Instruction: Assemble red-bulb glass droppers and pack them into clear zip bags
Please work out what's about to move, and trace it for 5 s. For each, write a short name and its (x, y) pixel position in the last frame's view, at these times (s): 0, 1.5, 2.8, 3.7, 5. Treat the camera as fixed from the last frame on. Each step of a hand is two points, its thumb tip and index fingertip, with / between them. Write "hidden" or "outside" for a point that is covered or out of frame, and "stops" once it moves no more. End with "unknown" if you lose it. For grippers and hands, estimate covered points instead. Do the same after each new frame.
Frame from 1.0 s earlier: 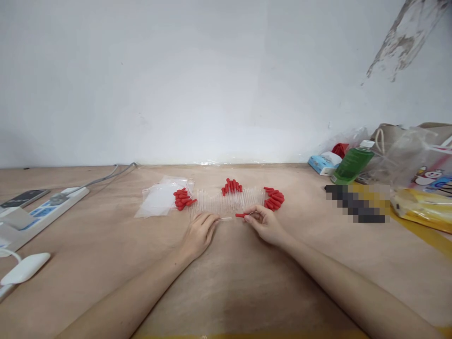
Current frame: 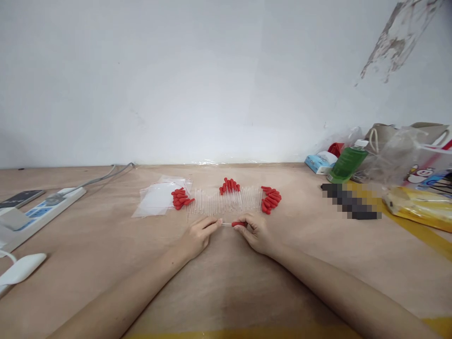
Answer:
clear glass dropper tube: (225, 224) (233, 213) hidden hidden hidden
red rubber bulb: (239, 224) (243, 195) hidden hidden hidden
red rubber bulb: hidden hidden hidden (266, 185) (239, 222)
left hand: (210, 227)/(225, 222) (221, 230)/(225, 217) (219, 197)/(216, 195) (219, 198)/(214, 198) (218, 227)/(225, 223)
right hand: (238, 226)/(234, 226) (239, 199)/(237, 191) (275, 184)/(275, 186) (262, 185)/(267, 185) (235, 224)/(232, 223)

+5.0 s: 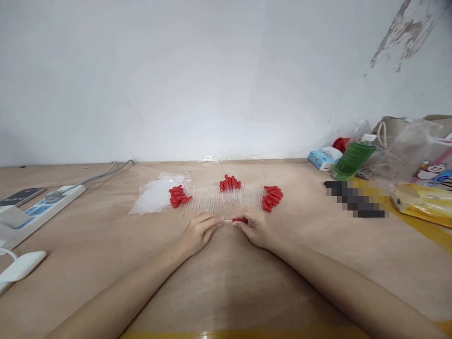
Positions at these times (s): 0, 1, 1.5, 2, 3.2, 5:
clear glass dropper tube: (225, 221) (225, 226) (233, 205) (226, 196) hidden hidden
red rubber bulb: (239, 220) (238, 225) (252, 196) (228, 177) hidden hidden
left hand: (217, 225)/(225, 221) (222, 229)/(228, 227) (218, 214)/(223, 205) (218, 208)/(222, 204) (226, 204)/(227, 197) (220, 221)/(219, 224)
right hand: (234, 223)/(231, 221) (231, 229)/(229, 228) (243, 200)/(247, 195) (225, 179)/(226, 176) (231, 208)/(232, 204) (261, 182)/(267, 182)

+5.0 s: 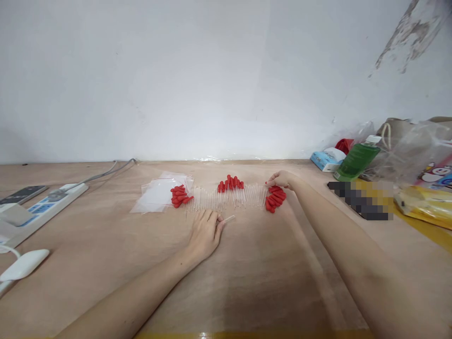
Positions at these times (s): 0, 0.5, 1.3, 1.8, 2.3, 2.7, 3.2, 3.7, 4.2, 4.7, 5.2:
clear glass dropper tube: (226, 220) (226, 214) (228, 220) (229, 226) (233, 218) (216, 195) hidden hidden hidden hidden hidden
red rubber bulb: (270, 183) (259, 186) (243, 218) (243, 226) (246, 215) (221, 185) (221, 186) hidden hidden hidden hidden
left hand: (223, 221)/(222, 224) (222, 218)/(225, 216) (223, 222)/(229, 221) (223, 227)/(230, 226) (220, 225)/(232, 217) (216, 197)/(219, 198) (226, 197)/(226, 196) (237, 209)/(237, 203) (241, 209)/(241, 198) (242, 213)/(243, 204) (231, 244)/(236, 232)
right hand: (264, 183)/(270, 182) (258, 187)/(256, 183) (240, 221)/(236, 221) (239, 229)/(235, 229) (244, 217)/(238, 211) (249, 212)/(245, 203) (248, 213)/(243, 207) (247, 214)/(243, 210) (248, 212)/(245, 211) (252, 209)/(250, 207) (281, 185)/(280, 186)

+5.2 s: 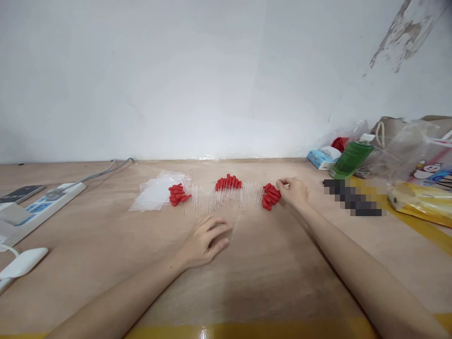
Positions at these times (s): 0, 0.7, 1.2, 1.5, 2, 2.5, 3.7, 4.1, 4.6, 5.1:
clear glass dropper tube: (234, 229) (239, 227) (228, 216) (229, 215) (227, 217) (228, 222) (226, 215) hidden hidden hidden
red rubber bulb: hidden (269, 185) (267, 177) (244, 209) (240, 214) (241, 220) (239, 207) hidden hidden hidden
left hand: (228, 241)/(233, 228) (232, 232)/(232, 227) (220, 219)/(223, 218) (222, 218)/(225, 220) (222, 218)/(225, 220) (224, 225)/(229, 224) (218, 221)/(224, 215) (211, 194)/(213, 191) (213, 194)/(216, 191) (220, 199)/(220, 194)
right hand: (278, 182)/(277, 183) (266, 183)/(269, 184) (267, 172)/(269, 179) (247, 206)/(247, 202) (242, 214)/(236, 213) (238, 224)/(235, 223) (243, 215)/(241, 203) (233, 204)/(237, 200) (231, 202)/(237, 197) (240, 201)/(237, 197)

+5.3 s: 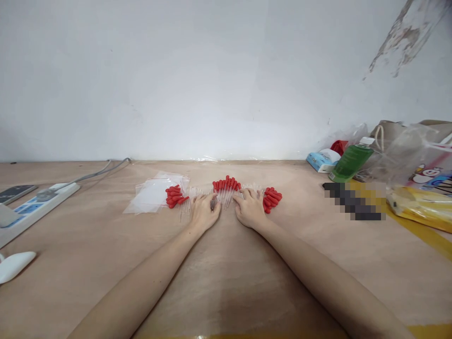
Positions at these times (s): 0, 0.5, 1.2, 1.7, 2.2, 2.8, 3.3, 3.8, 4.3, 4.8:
clear glass dropper tube: hidden hidden hidden hidden hidden (225, 219) (225, 217) (228, 219) (226, 232) (214, 209)
red rubber bulb: hidden hidden hidden hidden (271, 191) (270, 187) (240, 216) (241, 219) (238, 232) (227, 203)
left hand: (219, 202)/(219, 196) (224, 203)/(222, 197) (234, 208)/(237, 198) (233, 207)/(235, 198) (235, 220)/(229, 223) (215, 221)/(217, 222) (214, 222)/(222, 218) (215, 225)/(225, 219) (218, 231)/(227, 228) (207, 214)/(216, 205)
right hand: (239, 205)/(233, 198) (237, 208)/(232, 202) (239, 215)/(233, 212) (245, 214)/(240, 209) (272, 192)/(274, 196) (269, 188)/(268, 186) (239, 219)/(232, 214) (238, 223)/(233, 221) (236, 234)/(230, 231) (245, 211)/(242, 202)

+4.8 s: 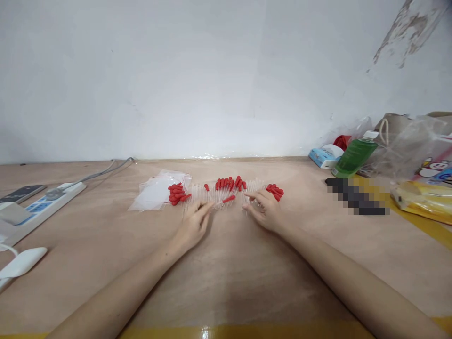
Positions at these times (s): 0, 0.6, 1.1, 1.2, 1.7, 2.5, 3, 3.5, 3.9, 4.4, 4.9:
clear glass dropper tube: hidden hidden hidden hidden hidden (230, 221) (228, 216) (231, 220) (231, 227) (233, 220) (238, 196)
red rubber bulb: hidden hidden hidden hidden (272, 189) (248, 205) (243, 215) (245, 219) (242, 227) (247, 209) (245, 176)
left hand: (209, 210)/(218, 202) (227, 193)/(230, 197) (236, 204)/(233, 195) (233, 209)/(232, 198) (250, 229)/(252, 221) (223, 222)/(222, 225) (220, 220)/(225, 220) (216, 225)/(230, 219) (218, 230)/(232, 224) (226, 228)/(235, 220) (211, 191)/(206, 195)
right hand: (246, 207)/(243, 198) (246, 213)/(248, 213) (245, 226)/(247, 223) (245, 225)/(247, 221) (269, 192)/(273, 196) (248, 206)/(244, 202) (241, 218)/(236, 216) (242, 222)/(237, 221) (240, 230)/(234, 228) (242, 215)/(238, 204) (239, 178)/(241, 176)

